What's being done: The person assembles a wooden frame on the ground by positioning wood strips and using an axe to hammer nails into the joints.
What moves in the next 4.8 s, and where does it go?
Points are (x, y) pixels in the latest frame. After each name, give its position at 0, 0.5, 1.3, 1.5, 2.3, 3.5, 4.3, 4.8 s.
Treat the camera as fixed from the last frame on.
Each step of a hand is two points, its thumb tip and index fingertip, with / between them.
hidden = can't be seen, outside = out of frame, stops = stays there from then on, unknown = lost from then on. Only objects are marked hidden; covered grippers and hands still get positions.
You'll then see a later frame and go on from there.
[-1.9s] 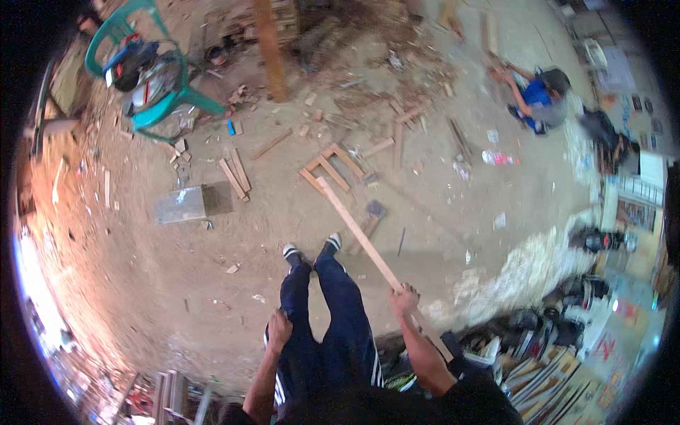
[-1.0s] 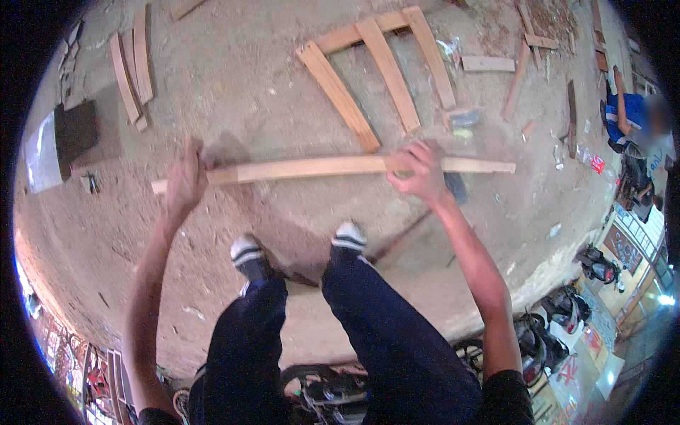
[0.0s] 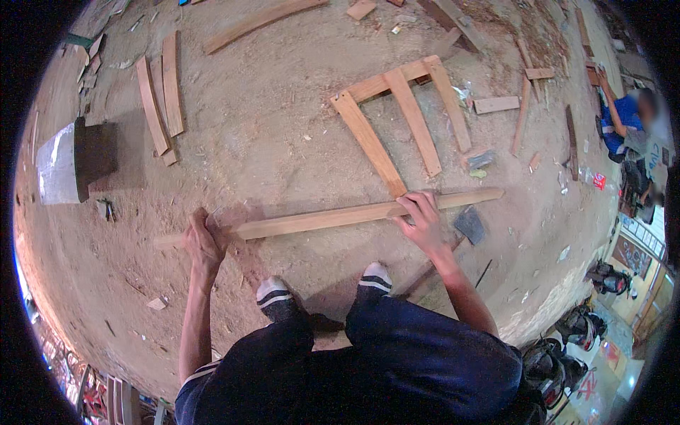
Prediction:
long wooden strip: (335, 218) (336, 212) (334, 205) (333, 206) (232, 218) (216, 170) (236, 175) (235, 175)
short wooden slat: (414, 120) (414, 120) (414, 120) (413, 111) (433, 184) (398, 140) (334, 183) (335, 186)
left hand: (210, 218)/(206, 213) (235, 207)/(233, 200) (283, 195)/(283, 180) (286, 203)/(287, 186) (144, 220)/(140, 210) (212, 165)/(208, 153) (272, 153)/(268, 147) (277, 153)/(271, 147)
right hand: (397, 218)/(402, 200) (392, 194)/(406, 176) (398, 135)/(418, 119) (412, 138)/(428, 121) (434, 199)/(441, 191) (387, 180)/(410, 153) (335, 221)/(349, 191) (335, 216)/(352, 189)

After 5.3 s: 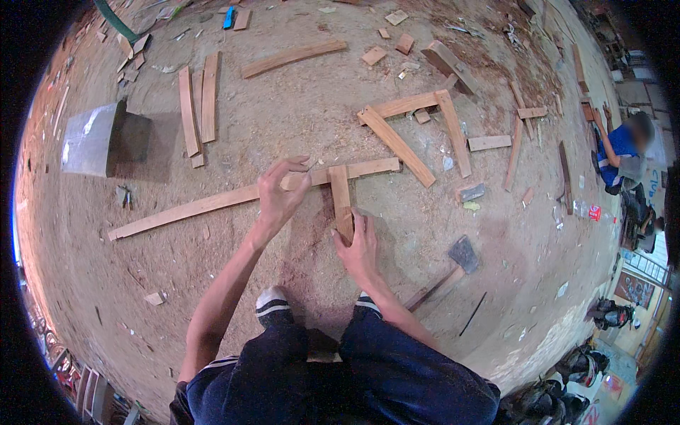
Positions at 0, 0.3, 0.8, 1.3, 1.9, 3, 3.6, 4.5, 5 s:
short wooden slat: (342, 204) (343, 205) (343, 216) (356, 211) (345, 212) (342, 210) (337, 211) (351, 227) (351, 227)
small metal nail: (309, 170) (312, 171) (298, 166) (262, 156) (322, 170) (343, 174) (337, 171) (338, 171) (346, 172)
left hand: (307, 174)/(304, 168) (309, 175)/(307, 167) (297, 169)/(294, 160) (257, 156)/(250, 143) (318, 174)/(318, 166) (340, 177)/(340, 169) (334, 176)/(336, 167) (335, 175)/(338, 168) (343, 176)/(343, 171)
right hand: (337, 232)/(355, 209) (337, 233)/(356, 209) (348, 237)/(333, 228) (350, 230)/(365, 212) (341, 226)/(357, 209) (338, 228)/(353, 215) (333, 230)/(351, 218) (432, 278)/(454, 284) (433, 292)/(442, 294)

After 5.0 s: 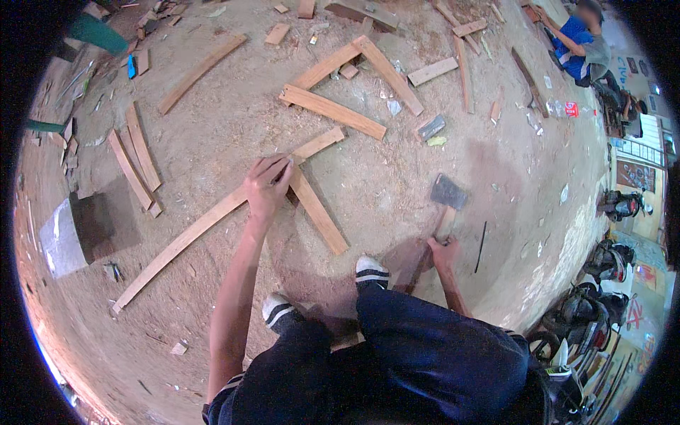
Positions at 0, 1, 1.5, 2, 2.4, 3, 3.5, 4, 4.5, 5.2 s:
axe with wooden handle: (439, 226) (374, 200) (330, 184) (329, 184) (332, 187) (370, 183) (364, 202) (356, 208) (332, 192) (332, 188)
small metal nail: (292, 158) (296, 155) (292, 161) (292, 161) (294, 162) (305, 154) (302, 155) (296, 155) (298, 160) (298, 160)
left hand: (291, 164)/(289, 159) (294, 163)/(292, 157) (293, 166)/(291, 159) (292, 168)/(290, 160) (291, 169)/(289, 161) (301, 161)/(299, 154) (302, 161)/(302, 154) (296, 162)/(295, 153) (297, 167)/(295, 158) (295, 167)/(293, 160)
right hand: (433, 240)/(443, 239) (374, 226)/(375, 214) (341, 205)/(345, 179) (338, 206)/(344, 182) (335, 208)/(342, 185) (367, 208)/(384, 182) (366, 224)/(389, 196) (359, 229)/(375, 203) (338, 213)/(348, 187) (338, 209)/(346, 183)

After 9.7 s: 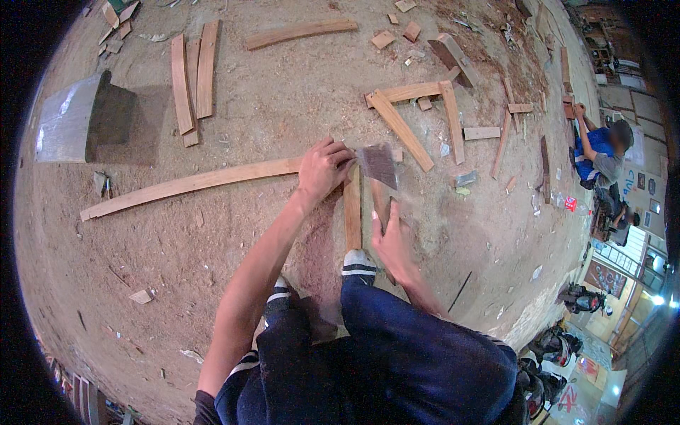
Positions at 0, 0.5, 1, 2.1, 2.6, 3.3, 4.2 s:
left hand: (348, 165)/(350, 156) (347, 165)/(348, 157) (345, 164)/(349, 154) (349, 163)/(351, 153) (350, 159)/(351, 140) stops

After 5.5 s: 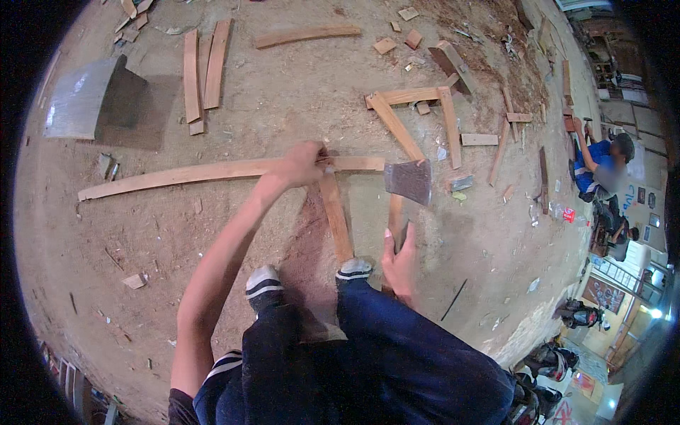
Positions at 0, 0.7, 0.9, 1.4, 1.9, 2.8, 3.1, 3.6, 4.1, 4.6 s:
long wooden strip: (232, 169) (212, 213) (210, 210) (204, 217) stops
short wooden slat: (336, 216) (313, 215) (312, 212) (304, 217) (304, 217) (304, 217) (304, 217) (307, 211) stops
axe with wooden handle: (397, 219) (390, 223) (388, 223) (394, 222) (385, 230) (372, 225) (372, 227) (380, 233) (372, 225) (348, 215)
left hand: (326, 172)/(324, 157) (282, 172)/(283, 163) (279, 168)/(276, 159) (300, 192)/(277, 163) (316, 190)/(273, 156) (296, 192)/(274, 162) (308, 215)/(300, 196) (316, 233)/(325, 215) (281, 182)/(272, 166) (281, 174)/(276, 159)
right hand: (389, 233)/(410, 221) (378, 239)/(399, 226) (376, 241)/(398, 226) (381, 243)/(405, 231) (372, 251)/(395, 237) (360, 246)/(384, 232) (361, 248)/(386, 234) (367, 252)/(392, 238) (360, 247)/(385, 233) (344, 235)/(359, 218)

